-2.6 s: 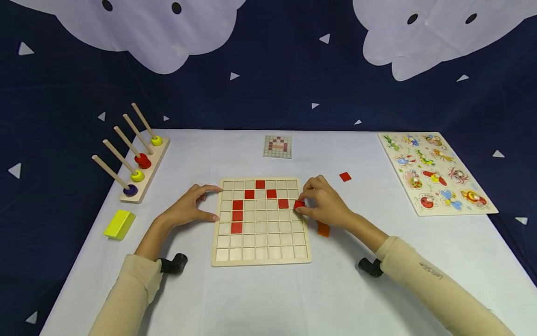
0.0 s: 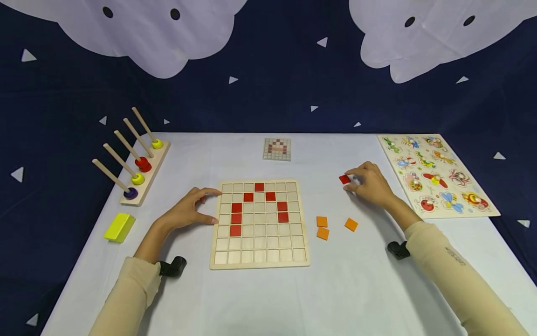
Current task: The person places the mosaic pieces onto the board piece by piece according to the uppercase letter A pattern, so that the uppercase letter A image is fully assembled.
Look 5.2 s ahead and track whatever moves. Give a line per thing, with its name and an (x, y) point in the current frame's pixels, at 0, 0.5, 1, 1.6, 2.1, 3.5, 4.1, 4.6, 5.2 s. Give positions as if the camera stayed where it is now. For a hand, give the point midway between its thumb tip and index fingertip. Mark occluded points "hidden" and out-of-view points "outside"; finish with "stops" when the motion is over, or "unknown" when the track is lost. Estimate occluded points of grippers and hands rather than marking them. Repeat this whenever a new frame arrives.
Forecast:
red square mosaic tile: (345, 179) (344, 182) (334, 192) (295, 220) (284, 229) stops
orange square mosaic tile: (322, 221) (322, 221) (322, 221) hidden hidden (321, 221) (321, 220) (309, 218) (277, 219)
right hand: (347, 181) (349, 185) (338, 196) (301, 222) (288, 231) (324, 225) (325, 223) (314, 221) (280, 220)

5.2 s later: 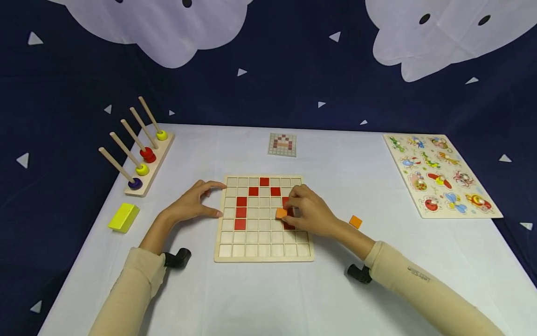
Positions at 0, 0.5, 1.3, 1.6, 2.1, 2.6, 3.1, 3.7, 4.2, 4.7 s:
orange square mosaic tile: (281, 214) (261, 212) (252, 213) stops
orange square mosaic tile: hidden hidden hidden hidden hidden (322, 226) (295, 218) (271, 213) (264, 212) (265, 213)
right hand: (285, 215) (264, 213) (255, 215) (276, 214) (324, 228) (325, 230) (298, 221) (273, 214) (266, 215) (281, 214)

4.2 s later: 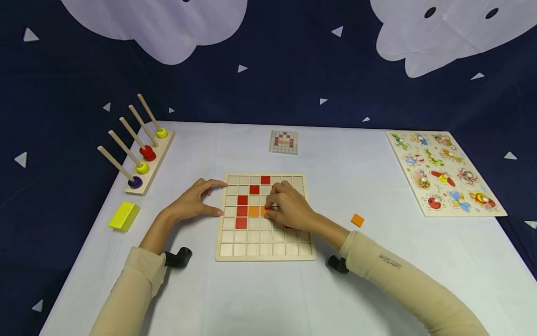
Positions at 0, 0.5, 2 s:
right hand: (267, 214) (282, 213) (360, 224)

